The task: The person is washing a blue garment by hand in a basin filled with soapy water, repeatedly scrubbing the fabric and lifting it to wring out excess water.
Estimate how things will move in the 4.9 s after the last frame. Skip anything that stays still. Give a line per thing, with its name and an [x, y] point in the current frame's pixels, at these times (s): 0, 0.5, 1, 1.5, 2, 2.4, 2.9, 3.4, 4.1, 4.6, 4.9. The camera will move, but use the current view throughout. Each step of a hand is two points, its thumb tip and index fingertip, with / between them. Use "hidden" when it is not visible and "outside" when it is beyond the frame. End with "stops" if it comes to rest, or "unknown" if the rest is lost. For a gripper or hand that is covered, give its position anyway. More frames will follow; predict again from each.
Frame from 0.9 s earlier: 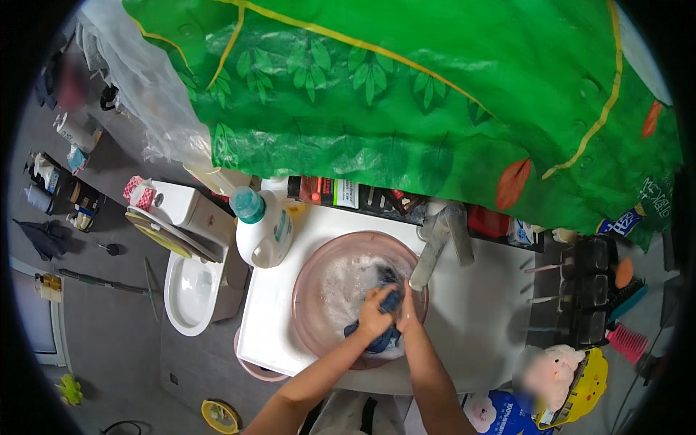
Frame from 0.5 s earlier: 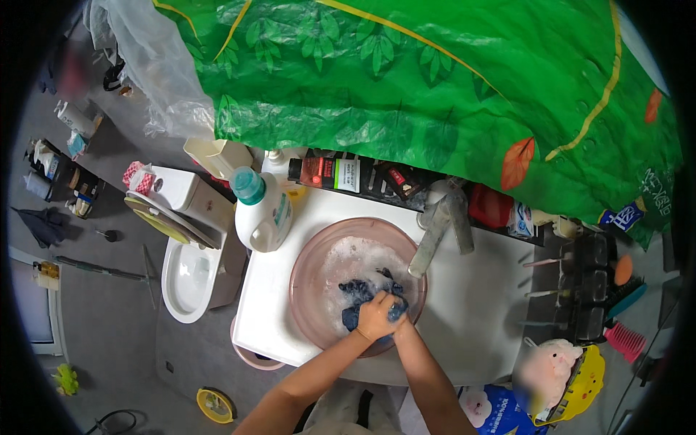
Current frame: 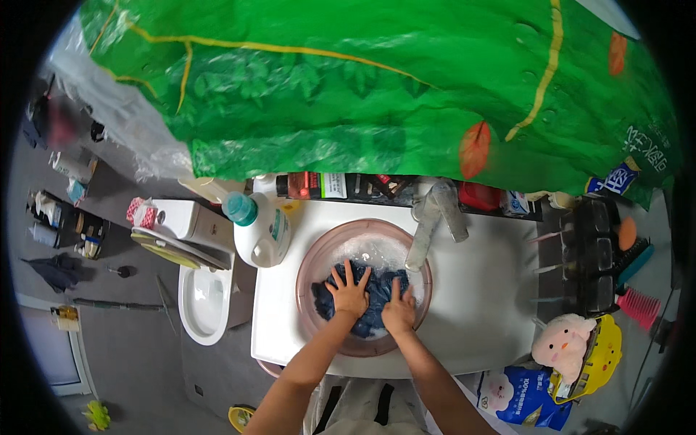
dark blue garment: [368, 299] [382, 302] [373, 301] [383, 299] [368, 308] [375, 298] [382, 304] [367, 281] [379, 301] [365, 304] [370, 301]
left hand: [364, 292]/[366, 267] [364, 285]/[351, 267] [410, 313]/[401, 309] [354, 292]/[354, 283] [362, 290]/[363, 278] [336, 297]/[342, 280] [379, 318]/[370, 288] [346, 292]/[357, 286] [346, 291]/[357, 297] [366, 298]/[397, 295] [373, 286]/[387, 286]
right hand: [391, 305]/[401, 280] [389, 294]/[392, 288] [391, 283]/[381, 289] [419, 304]/[423, 285] [382, 293]/[385, 294] [412, 302]/[406, 294] [395, 304]/[391, 290] [372, 327]/[411, 289] [423, 309]/[421, 291] [397, 337]/[396, 322] [409, 327]/[406, 312]

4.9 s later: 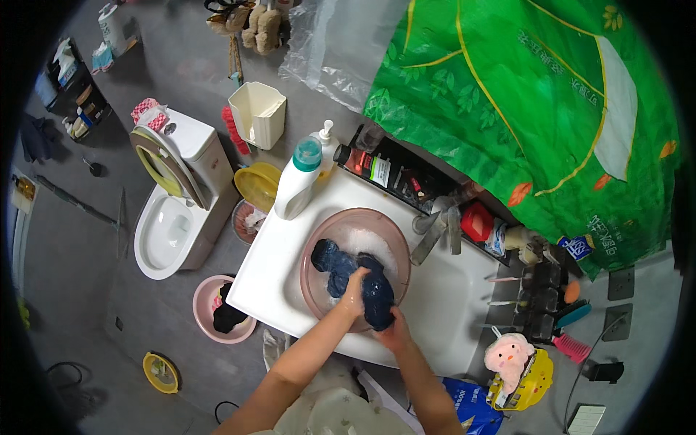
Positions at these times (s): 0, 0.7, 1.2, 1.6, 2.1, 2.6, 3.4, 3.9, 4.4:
dark blue garment: [359, 281] [342, 263] [345, 264] [339, 268] [356, 279] [356, 281] [348, 299] [345, 300] [323, 307]
left hand: [367, 268]/[378, 273] [357, 259]/[367, 263] [363, 264]/[367, 271] [364, 271]/[364, 276] [368, 277]/[378, 277] [354, 303]/[355, 305] [351, 279]/[364, 289] [352, 280]/[358, 291] [360, 292]/[346, 297]
right hand: [387, 313]/[385, 300] [353, 291]/[353, 293] [359, 300]/[366, 288] [357, 303]/[360, 302] [385, 273]/[364, 272] [359, 269]/[360, 264] [370, 289]/[362, 283] [365, 273]/[359, 260] [356, 280]/[357, 279]

